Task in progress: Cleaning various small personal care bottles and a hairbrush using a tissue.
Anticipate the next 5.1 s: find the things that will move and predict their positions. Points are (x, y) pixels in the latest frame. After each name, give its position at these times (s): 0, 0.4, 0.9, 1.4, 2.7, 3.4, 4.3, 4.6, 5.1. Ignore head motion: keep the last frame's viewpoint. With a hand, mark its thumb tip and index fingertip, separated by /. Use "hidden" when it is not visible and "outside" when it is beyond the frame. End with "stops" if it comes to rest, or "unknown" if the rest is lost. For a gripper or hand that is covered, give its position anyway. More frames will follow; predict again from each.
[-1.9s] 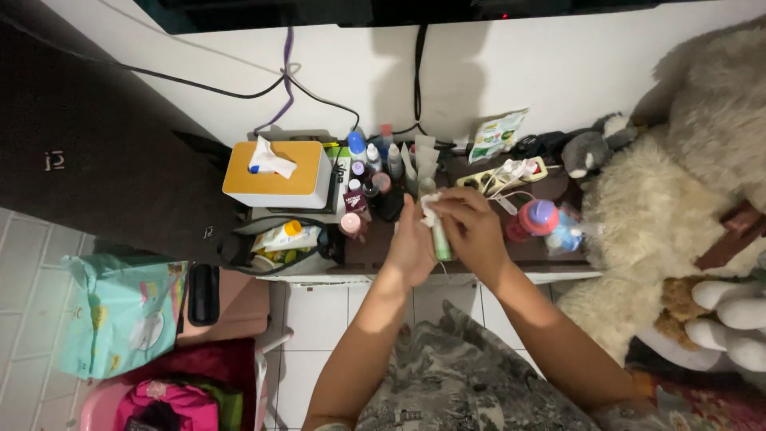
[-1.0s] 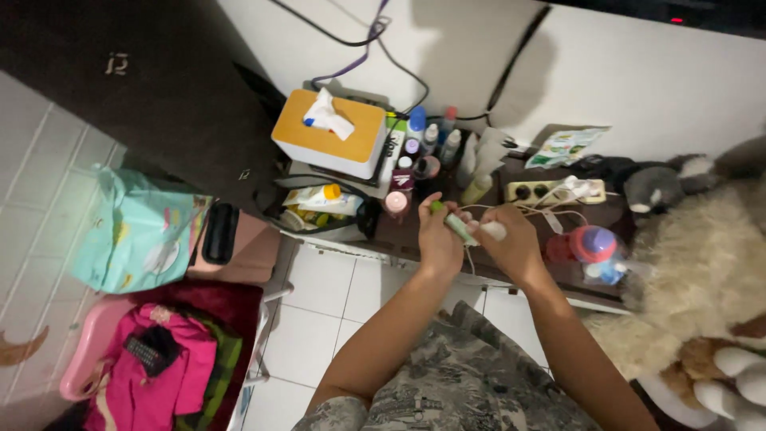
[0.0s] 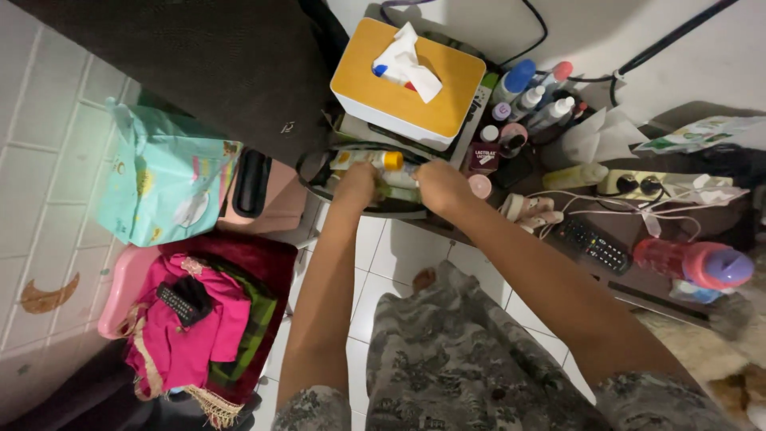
crumpled white tissue: (444, 210) (434, 214) (474, 235) (519, 232) (624, 190) (632, 193) (580, 225) (576, 214) (582, 212)
pale yellow bottle: (574, 177) (574, 177) (574, 177) (574, 177) (627, 179) (638, 179) (665, 179) stops
bunch of white tubes: (595, 139) (595, 139) (595, 139) (595, 139) (595, 139) (591, 161) (638, 155) stops
left hand: (377, 194)/(374, 182) (388, 178)/(388, 179) (386, 174)/(385, 178) (493, 202)/(485, 151) (583, 205)/(603, 168) (558, 209)/(570, 186) (564, 169)/(575, 164) (566, 117)/(579, 102) (529, 96)/(527, 58)
right hand: (429, 187)/(419, 183) (439, 215)/(428, 208) (469, 238)/(460, 227) (518, 234)/(520, 217) (606, 185)/(638, 170) (615, 183)/(643, 171) (566, 218)/(578, 197) (568, 213)/(574, 201) (574, 203)/(582, 190)

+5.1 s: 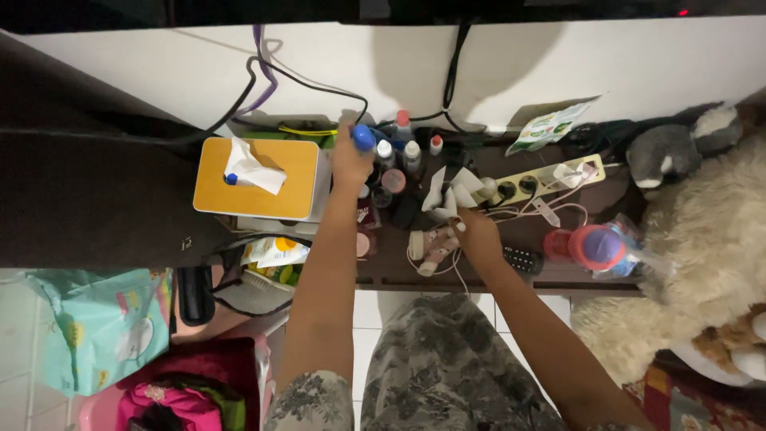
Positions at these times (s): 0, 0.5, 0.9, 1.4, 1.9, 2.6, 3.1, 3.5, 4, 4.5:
crumpled white tissue: (461, 226) (460, 219) (464, 226) hidden hidden hidden (615, 185) (642, 240) (716, 220) (639, 183)
bottle with blue cap: (363, 139) (363, 140) (355, 122) (358, 133) (357, 136) (365, 128) (374, 120) stops
blue zip pouch: (391, 134) (391, 134) (391, 134) (391, 134) (376, 125) (383, 121) (468, 175) (551, 217) (592, 215) (532, 197)
translucent plastic bag with contents: (626, 253) (626, 253) (626, 253) (626, 253) (626, 253) (626, 253) (610, 238) (598, 228) (657, 225) (558, 212)
left hand: (371, 150)/(354, 122) (369, 153)/(358, 131) (365, 132)/(344, 106) (365, 144)/(354, 124) (363, 142)/(352, 129) (388, 143)/(378, 99) (474, 174)/(470, 163) (553, 208)/(550, 189) (612, 235)/(602, 208) (562, 186)/(549, 169)
right hand: (451, 222)/(453, 208) (450, 215)/(454, 189) (450, 223)/(458, 201) (415, 129)/(401, 124) (400, 138)/(404, 138) (419, 134)/(399, 126) (594, 175)/(597, 160) (621, 233)/(630, 236) (679, 211)/(677, 203) (597, 169)/(596, 159)

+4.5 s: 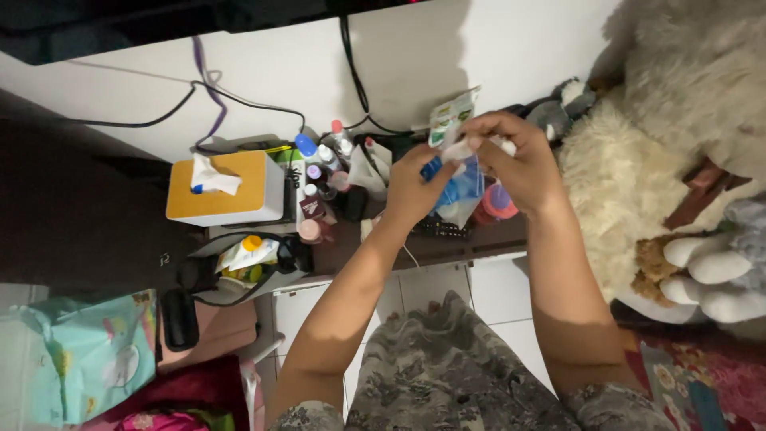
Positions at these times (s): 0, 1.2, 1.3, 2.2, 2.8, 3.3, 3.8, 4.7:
crumpled white tissue: (506, 146) (461, 176) (458, 176) (468, 218) (471, 222) (472, 215) (464, 191) (437, 192)
blue zip pouch: (438, 177) (362, 200) (366, 199) (367, 167) (369, 171) (367, 171) (413, 217) (404, 204)
translucent plastic bag with contents: (462, 186) (425, 194) (424, 195) (429, 233) (431, 234) (435, 234) (433, 222) (415, 213)
left hand: (457, 163)/(447, 152) (369, 145)/(378, 168) (372, 147)/(383, 168) (355, 150)/(398, 153) (366, 154)/(407, 163) (362, 153)/(414, 152) (422, 198)/(420, 171) (404, 180)/(408, 177)
right hand: (474, 141)/(471, 133) (442, 173)/(437, 158) (441, 175)/(434, 160) (443, 213)/(426, 194) (445, 217)/(430, 195) (448, 213)/(440, 183) (438, 193)/(443, 167) (419, 180)/(418, 167)

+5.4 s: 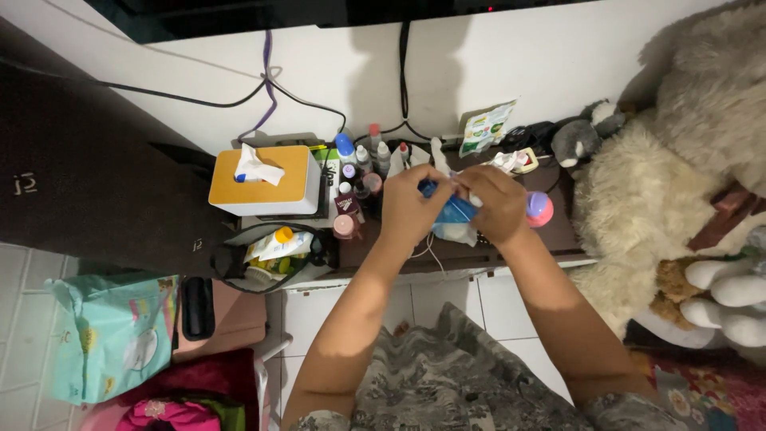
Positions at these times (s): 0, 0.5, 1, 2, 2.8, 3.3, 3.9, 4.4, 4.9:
crumpled white tissue: (480, 195) (484, 193) (501, 200) (488, 181) (500, 179) (507, 178) (522, 175) (512, 181) (503, 188)
blue zip pouch: (449, 206) (440, 201) (441, 204) (445, 216) (421, 205) (416, 187) (494, 148) (452, 173) (437, 164)
translucent plastic bag with contents: (457, 217) (449, 214) (451, 213) (459, 199) (457, 180) (445, 193) (443, 175) (444, 182) (439, 172)
left hand: (451, 182)/(442, 182) (438, 179)/(436, 178) (438, 183)/(439, 180) (451, 182)/(444, 182) (436, 182)/(422, 146) (400, 152)/(414, 152) (426, 165)/(442, 129) (429, 163)/(443, 108) (399, 144)/(402, 104)
right hand: (469, 190)/(458, 177) (468, 189)/(462, 173) (479, 185)/(471, 183) (460, 190)/(467, 151) (494, 158)/(491, 166) (483, 175)/(492, 160) (500, 159)/(511, 150) (472, 180)/(468, 163) (497, 191)/(488, 183)

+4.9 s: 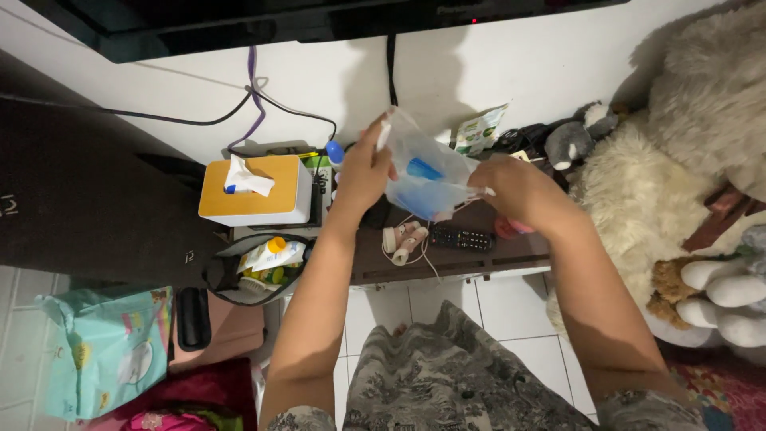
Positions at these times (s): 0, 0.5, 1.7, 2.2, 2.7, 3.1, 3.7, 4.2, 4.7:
crumpled white tissue: (488, 192) (473, 155) (450, 175) (500, 148) (456, 252) (449, 235) (438, 207) (448, 200) (452, 201)
translucent plastic bag with contents: (426, 177) (445, 202) (401, 220) (410, 233) (409, 168) (445, 234) (443, 167) (426, 202) (431, 207)
left hand: (387, 152)/(388, 113) (438, 159)/(443, 147) (452, 211)/(445, 174) (427, 208)/(427, 205) (387, 170)/(390, 153) (423, 233)/(434, 229) (417, 178)/(419, 163) (418, 199)/(422, 190) (424, 199)/(407, 181)
right hand: (483, 195)/(474, 187) (449, 160)/(437, 129) (430, 186)/(434, 176) (473, 150)/(478, 146) (443, 228)/(425, 229) (449, 196)/(449, 200) (422, 201)/(428, 181) (434, 194)/(438, 185) (441, 198)/(438, 189)

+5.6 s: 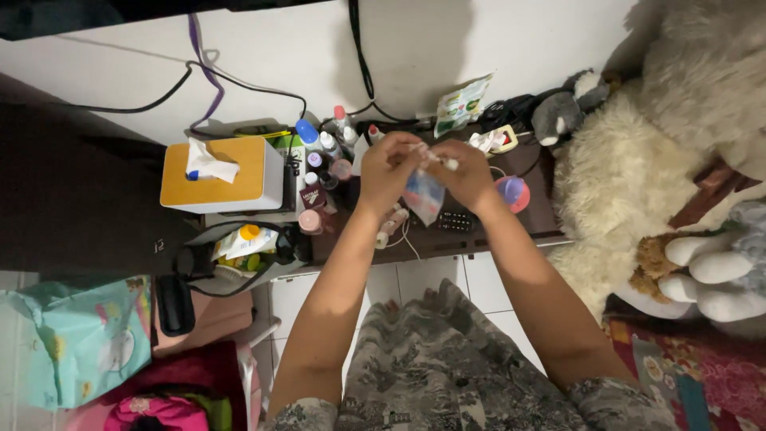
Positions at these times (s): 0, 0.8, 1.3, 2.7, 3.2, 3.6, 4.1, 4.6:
crumpled white tissue: (450, 164) (517, 142) (591, 146) (469, 141) (497, 134) (503, 140) (512, 143) (476, 155)
translucent plastic bag with contents: (424, 192) (474, 178) (536, 143) (542, 146) stops
left hand: (420, 151)/(418, 143) (472, 157)/(476, 135) (444, 180)/(450, 171) (302, 127)/(299, 126) (301, 127)/(299, 127) (298, 123)/(293, 119) (291, 111)/(286, 107) (262, 118)/(264, 108)
right hand: (426, 165)/(428, 156) (496, 126)/(490, 119) (562, 144)/(569, 141) (458, 148)/(458, 131) (491, 136)/(492, 121) (497, 143)/(499, 127) (506, 146)/(507, 132) (460, 160)/(464, 149)

